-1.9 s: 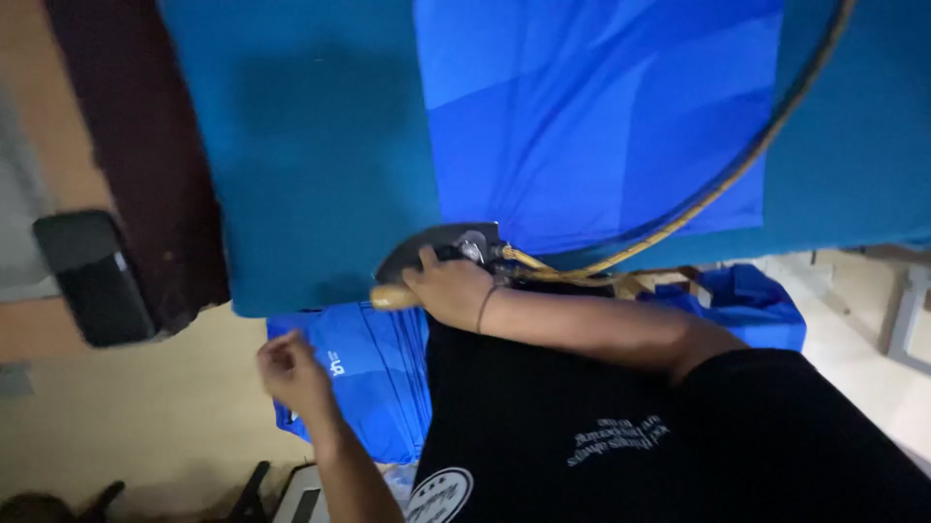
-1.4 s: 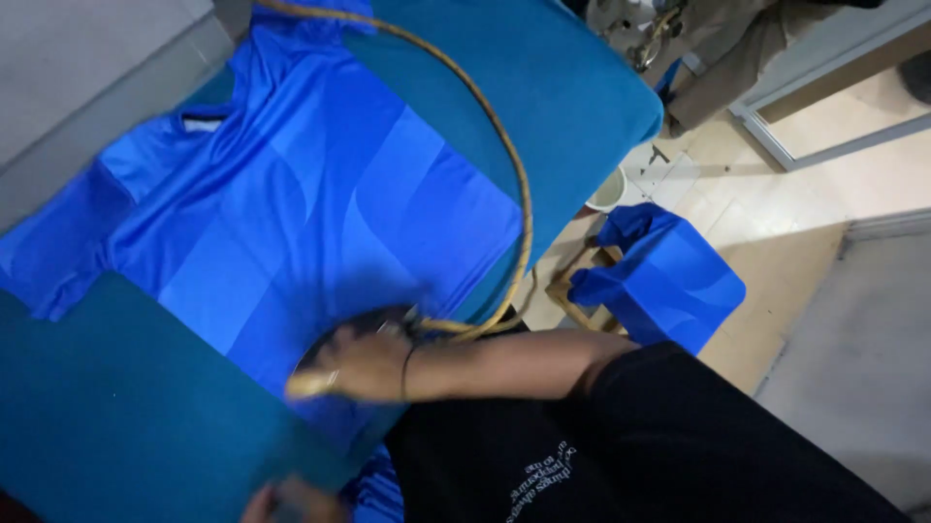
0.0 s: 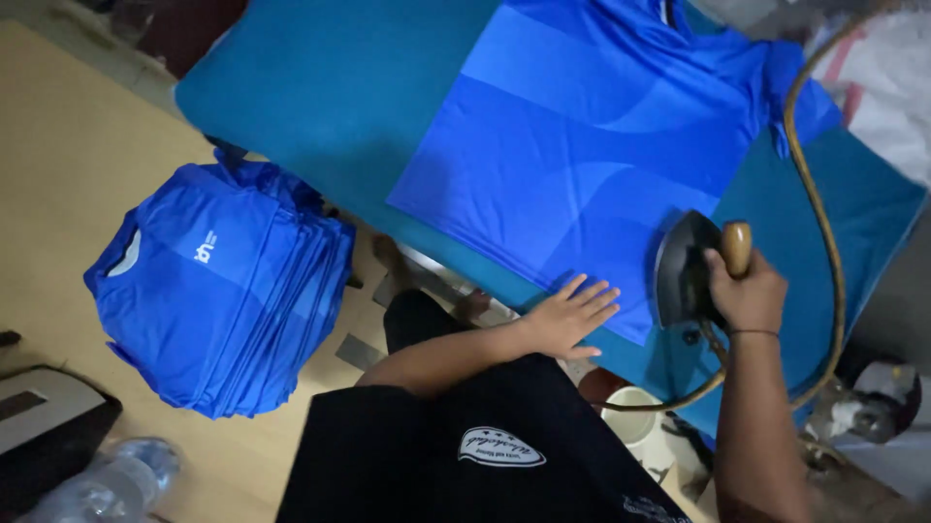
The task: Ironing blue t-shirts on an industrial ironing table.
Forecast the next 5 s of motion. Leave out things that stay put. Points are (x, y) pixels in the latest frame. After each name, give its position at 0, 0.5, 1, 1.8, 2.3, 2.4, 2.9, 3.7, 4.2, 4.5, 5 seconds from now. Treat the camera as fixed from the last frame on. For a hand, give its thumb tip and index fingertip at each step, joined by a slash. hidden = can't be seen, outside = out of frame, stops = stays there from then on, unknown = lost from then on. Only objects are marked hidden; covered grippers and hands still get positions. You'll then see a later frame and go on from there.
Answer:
black steam iron with wooden handle: (698, 272) (520, 189) (457, 217) (470, 237) (550, 285) (568, 296) (586, 308) (660, 325) (713, 373) (729, 368) (747, 372)
blue t-shirt with white logo: (604, 145) (604, 145) (604, 145) (604, 145) (604, 145) (604, 145) (604, 145) (604, 145) (705, 229) (704, 220) (711, 185)
left hand: (592, 351)/(612, 301) (445, 250)/(431, 199) outside (391, 112)/(382, 78) (446, 275)/(467, 229) (456, 277)/(477, 231) (475, 250)/(484, 209) (527, 293)/(541, 251) (501, 245)/(498, 232) (505, 231)/(495, 224) (505, 220)/(490, 210)
right hand: (709, 252)/(735, 256) (506, 172)/(527, 162) (436, 212)/(460, 193) (462, 224)/(486, 217) (556, 276)/(580, 262) (575, 284)/(594, 280) (595, 294)/(616, 289) (678, 314)/(696, 316) (740, 365)/(752, 376) (758, 362)/(772, 371) (771, 365)/(790, 373)

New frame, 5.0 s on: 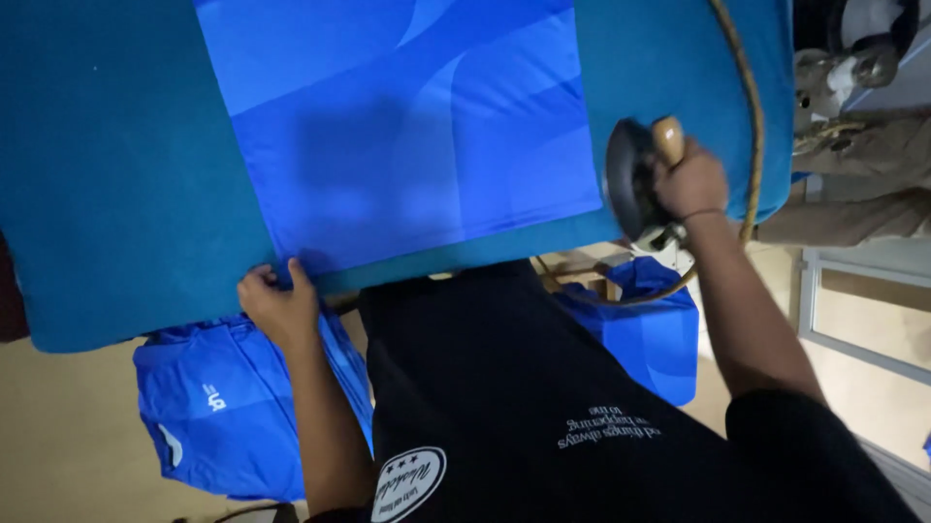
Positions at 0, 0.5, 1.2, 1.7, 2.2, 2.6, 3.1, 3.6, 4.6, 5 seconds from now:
black steam iron with wooden handle: (644, 180) (667, 185) (667, 186) (557, 305) (581, 133) (519, 191) (515, 193) (449, 206) (435, 280) (465, 153)
blue t-shirt with white logo: (404, 80) (408, 81) (452, 151) stops
left hand: (296, 266)/(272, 274) (287, 281)/(278, 286) (249, 299)/(241, 310) (576, 174)/(601, 145) (492, 75)/(493, 25) (328, 114)/(310, 65) (362, 81)/(347, 26) (354, 49)/outside (302, 22)/outside (380, 230)/(368, 212)
right hand: (653, 160)/(678, 150) (592, 213)/(602, 209) (677, 173)/(711, 150) (562, 337)/(556, 286) (586, 127)/(590, 84) (525, 218)/(504, 178) (522, 197)/(505, 149) (456, 237)/(417, 203) (440, 311)/(417, 275) (463, 147)/(455, 104)

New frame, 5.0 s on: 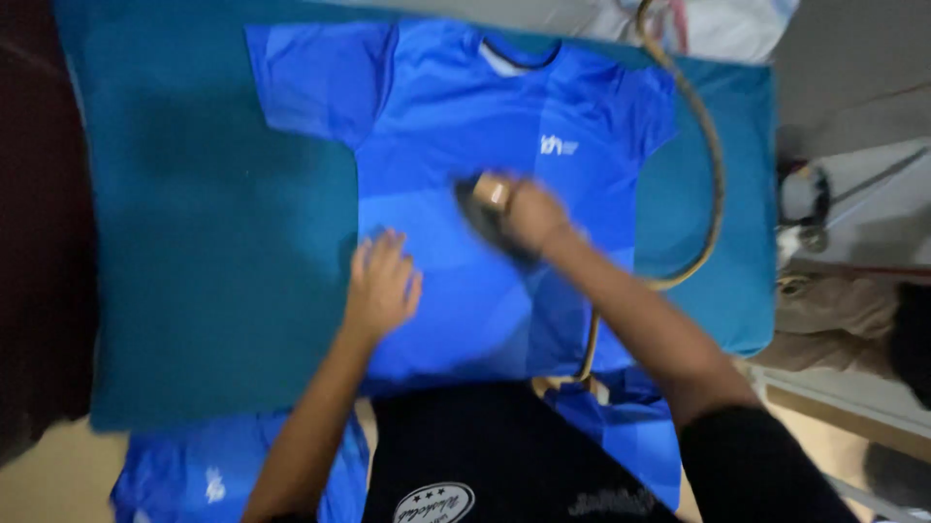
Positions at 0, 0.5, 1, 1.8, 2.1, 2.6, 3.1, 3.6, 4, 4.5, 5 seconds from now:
black steam iron with wooden handle: (499, 215) (593, 200) (685, 236) (730, 249) (730, 249) (740, 231) (513, 285) (509, 224) (483, 195) (425, 180) (438, 198)
blue t-shirt with white logo: (492, 225) (492, 225) (506, 248) (526, 301) (540, 314) (540, 314) (531, 297) (516, 286) (496, 279) (450, 302) (439, 317)
left hand: (418, 274)/(409, 258) (402, 339)/(376, 297) (362, 327)/(345, 317) (389, 440)/(389, 439) (402, 438)/(396, 434) (517, 227)/(496, 189) (443, 207)/(437, 199) (433, 202)/(434, 202) (416, 221)/(410, 210) (304, 329)/(282, 338) (316, 358)/(286, 334)
right hand: (499, 210)/(496, 174) (599, 175)/(613, 160) (677, 218)/(704, 198) (663, 393)/(661, 391) (724, 343)/(726, 353) (752, 226)/(790, 220) (508, 277)/(528, 243) (507, 204)/(531, 187) (471, 183)/(490, 160) (395, 168)/(412, 116) (273, 274)/(273, 267)

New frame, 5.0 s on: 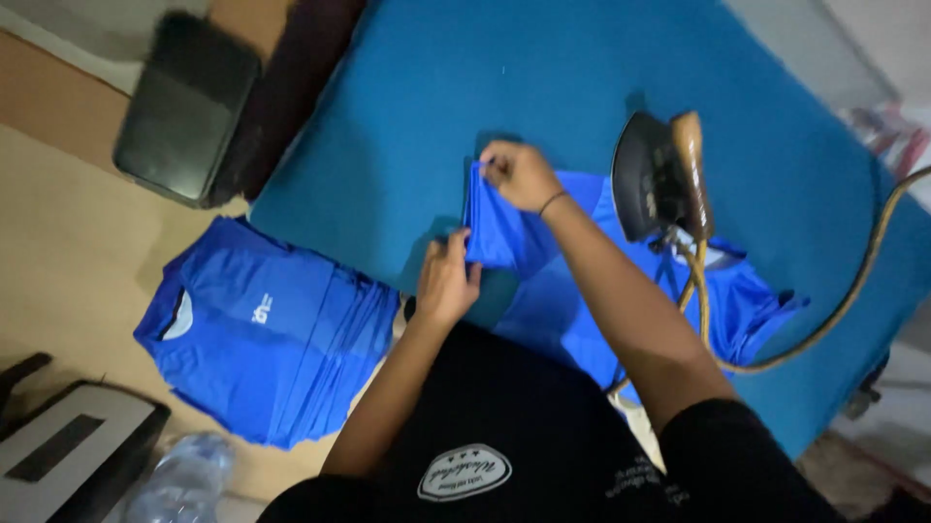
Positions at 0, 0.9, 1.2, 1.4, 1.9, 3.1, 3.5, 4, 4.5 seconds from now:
black steam iron with wooden handle: (658, 180) (658, 180) (658, 180) (668, 179) (662, 254) (621, 228) (560, 213) (506, 211) (520, 194)
blue t-shirt with white logo: (626, 291) (653, 305) (668, 305) (705, 314) stops
left hand: (477, 264)/(466, 229) (491, 261)/(486, 226) (481, 273)/(497, 244) (511, 275)/(521, 230) (520, 288)/(525, 207) (532, 291)/(529, 206) (526, 311)/(520, 246) (515, 346)/(512, 297) (521, 359)/(529, 317)
right hand: (482, 171)/(484, 165) (542, 304)/(547, 289) (541, 306)/(544, 287) (650, 201)/(709, 171) (665, 271)/(689, 241) (645, 218)/(670, 197) (556, 222)/(573, 192) (493, 238)/(491, 209) (509, 208)/(511, 180)

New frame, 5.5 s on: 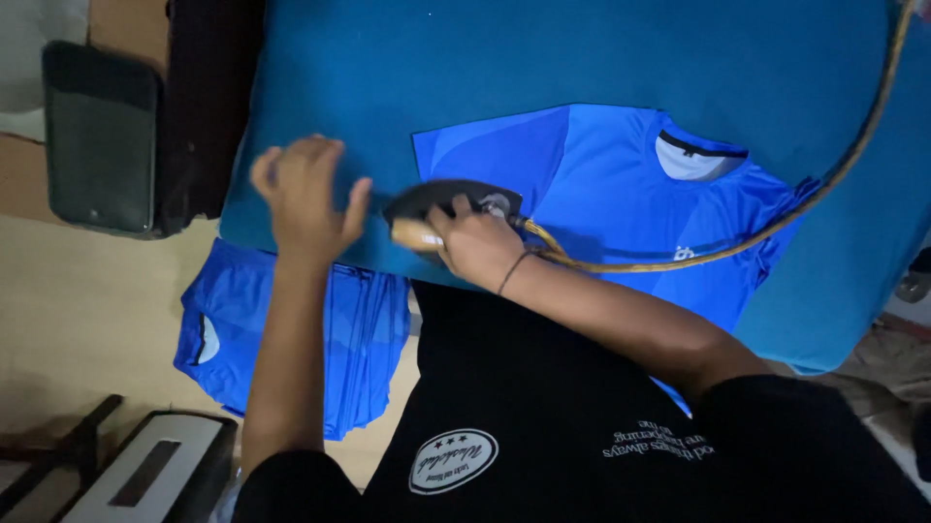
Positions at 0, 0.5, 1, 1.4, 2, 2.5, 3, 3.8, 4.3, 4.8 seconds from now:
black steam iron with wooden handle: (448, 218) (446, 125) (572, 219) (538, 273) (756, 288) (930, 280) (929, 266) (929, 266) (929, 266) (861, 268)
blue t-shirt with white logo: (637, 225) (637, 225) (643, 231) (632, 245) (600, 226) (619, 234) (612, 218) (609, 203) (621, 200) (621, 200)
left hand: (370, 180)/(345, 147) (292, 200)/(259, 178) (438, 139)/(434, 100) (430, 113)/(431, 91) (362, 75)/(349, 61) (722, 239)/(746, 212) (748, 226)/(779, 200) (731, 256)/(767, 194) (716, 269)/(754, 202) (755, 245)/(786, 191)
right hand: (443, 256)/(436, 223) (430, 127)/(423, 92) (563, 236)/(564, 179) (536, 302)/(523, 265) (745, 284)/(765, 269) (892, 264)/outside (771, 249)/(779, 252) (751, 263)/(783, 250) (763, 225)/(802, 195) (852, 279)/(882, 256)

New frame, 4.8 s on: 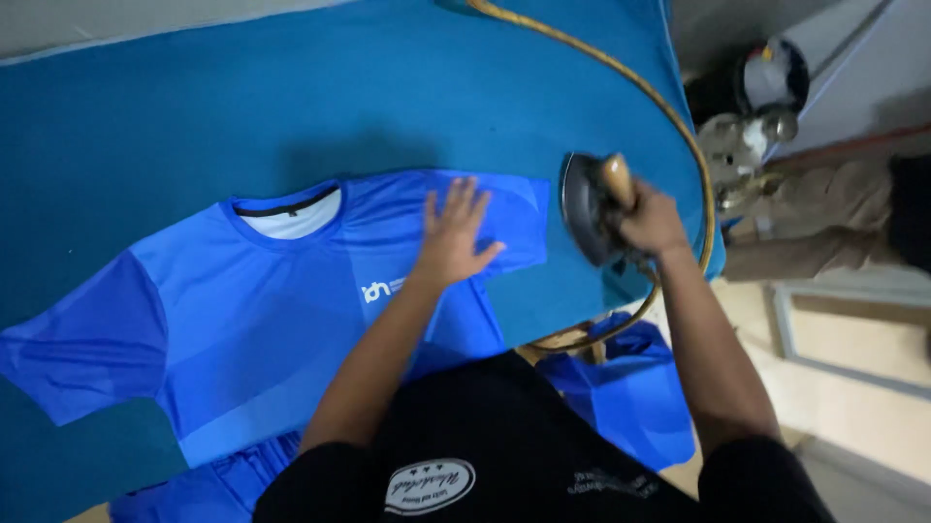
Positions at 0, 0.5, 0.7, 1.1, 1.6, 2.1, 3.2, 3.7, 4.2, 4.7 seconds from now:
black steam iron with wooden handle: (601, 208) (474, 190) (517, 189) (510, 227) (550, 236) (541, 193) (512, 285) (541, 299) (501, 277) (478, 218)
blue t-shirt with white logo: (305, 320) (305, 320) (305, 320) (305, 320) (305, 320) (317, 310) (344, 293) (353, 303) stops
left hand: (501, 247)/(484, 193) (411, 205)/(393, 165) (409, 202)/(392, 158) (412, 200)/(394, 157) (408, 199)/(387, 157) (418, 168)/(415, 157) (533, 221)/(553, 199) (464, 171)/(456, 151) (473, 165)/(472, 162) (471, 155)/(461, 148)
right hand: (612, 216)/(623, 180) (475, 176)/(490, 160) (520, 173)/(541, 159) (498, 214)/(525, 190) (543, 213)/(570, 198) (534, 176)/(561, 160) (506, 302)/(514, 279) (536, 297)/(553, 279) (500, 270)/(524, 258) (484, 217)/(506, 200)

